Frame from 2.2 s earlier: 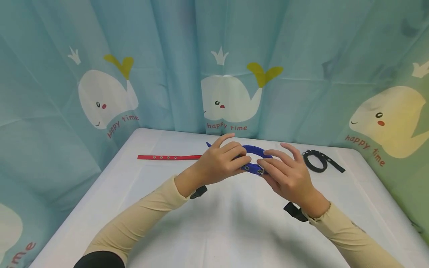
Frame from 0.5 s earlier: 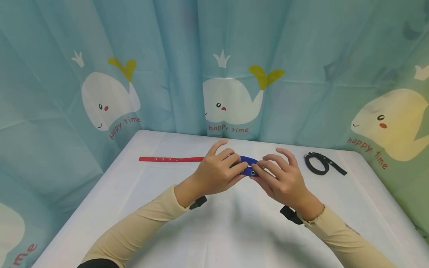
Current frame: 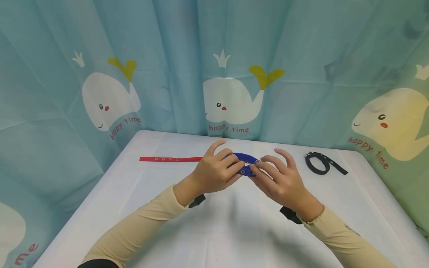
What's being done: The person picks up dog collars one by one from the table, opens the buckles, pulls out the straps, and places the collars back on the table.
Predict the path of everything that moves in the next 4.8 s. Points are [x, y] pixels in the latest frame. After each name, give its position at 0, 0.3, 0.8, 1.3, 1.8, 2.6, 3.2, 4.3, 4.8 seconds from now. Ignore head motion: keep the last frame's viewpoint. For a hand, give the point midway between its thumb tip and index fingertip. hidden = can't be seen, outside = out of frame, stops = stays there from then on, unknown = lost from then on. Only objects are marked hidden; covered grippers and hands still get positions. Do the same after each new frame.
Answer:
blue dog collar: [246, 167] [245, 166] [246, 173] [246, 173] [245, 173] [246, 166] [247, 176] [241, 176] [249, 173]
left hand: [243, 168] [242, 168] [242, 174] [238, 171] [237, 170] [236, 168] [243, 178] [235, 174] [243, 174]

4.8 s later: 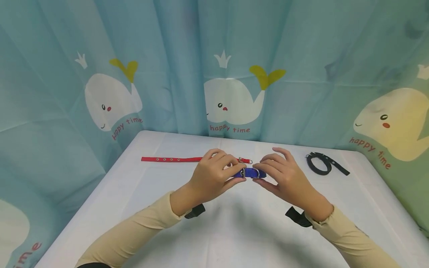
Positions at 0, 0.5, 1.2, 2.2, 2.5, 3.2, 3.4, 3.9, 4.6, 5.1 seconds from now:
blue dog collar: [249, 173] [243, 169] [245, 172] [239, 177] [240, 174] [243, 172] [245, 171] [239, 172] [239, 169] [239, 166]
left hand: [244, 174] [235, 169] [236, 171] [234, 176] [233, 172] [237, 172] [235, 171] [240, 172] [238, 168] [227, 165]
right hand: [255, 175] [252, 173] [252, 174] [245, 177] [246, 177] [250, 175] [253, 174] [244, 172] [244, 171] [250, 171]

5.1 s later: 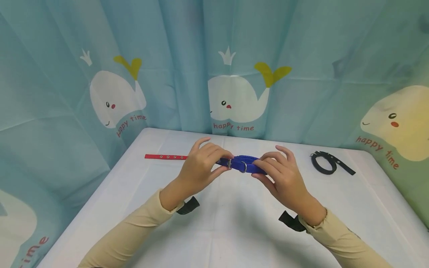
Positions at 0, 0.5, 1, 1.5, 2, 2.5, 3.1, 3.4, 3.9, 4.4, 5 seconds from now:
blue dog collar: [243, 165] [241, 166] [241, 167] [242, 166] [247, 170] [244, 172] stops
left hand: [230, 164] [231, 165] [230, 167] [229, 165] [238, 169] [242, 171] [242, 173] [240, 173] [241, 174] [237, 172] [237, 174]

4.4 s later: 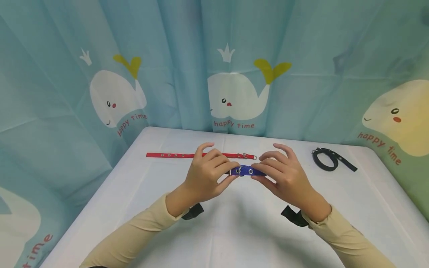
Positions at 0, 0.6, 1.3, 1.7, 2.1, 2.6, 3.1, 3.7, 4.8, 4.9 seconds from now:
blue dog collar: [246, 170] [243, 172] [245, 174] [244, 174] [244, 175] [243, 175] [236, 190] [232, 189] [214, 162] [213, 164]
left hand: [237, 170] [237, 171] [237, 172] [238, 172] [237, 172] [232, 169] [237, 172] [234, 172] [182, 162] [175, 163]
right hand: [252, 172] [250, 174] [248, 174] [249, 175] [249, 174] [255, 172] [241, 173] [247, 173] [267, 165] [264, 166]

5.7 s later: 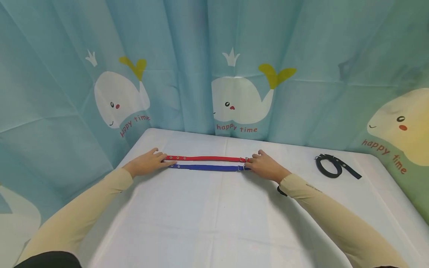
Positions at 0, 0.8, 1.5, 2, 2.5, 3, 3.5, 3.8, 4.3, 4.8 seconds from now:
black dog collar: [333, 165] [333, 165] [333, 165] [333, 165] [333, 165] [336, 164] [331, 167] [328, 167] [315, 157] [294, 157]
left hand: [165, 165] [170, 166] [229, 165] [281, 165] [312, 168] [323, 170] [320, 173] [312, 171] [301, 167] [280, 164]
right hand: [250, 169] [252, 171] [267, 167] [303, 166] [337, 174] [336, 177] [334, 181] [332, 179] [310, 168] [296, 168]

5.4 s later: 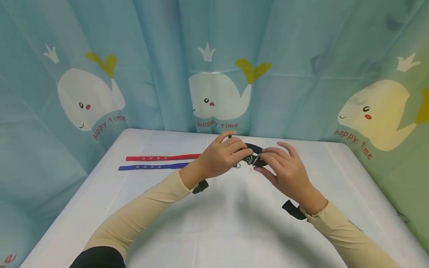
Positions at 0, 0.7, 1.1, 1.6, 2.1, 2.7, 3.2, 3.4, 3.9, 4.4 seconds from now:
black dog collar: [254, 155] [250, 159] [247, 159] [246, 158] [242, 159] [241, 158] [239, 160] [239, 159] [238, 160] [237, 169]
left hand: [248, 152] [245, 157] [243, 158] [242, 158] [239, 160] [238, 159] [233, 158] [235, 159] [233, 160] [227, 166]
right hand: [260, 162] [253, 160] [253, 158] [252, 159] [247, 163] [245, 164] [245, 164] [243, 165] [243, 166] [240, 176]

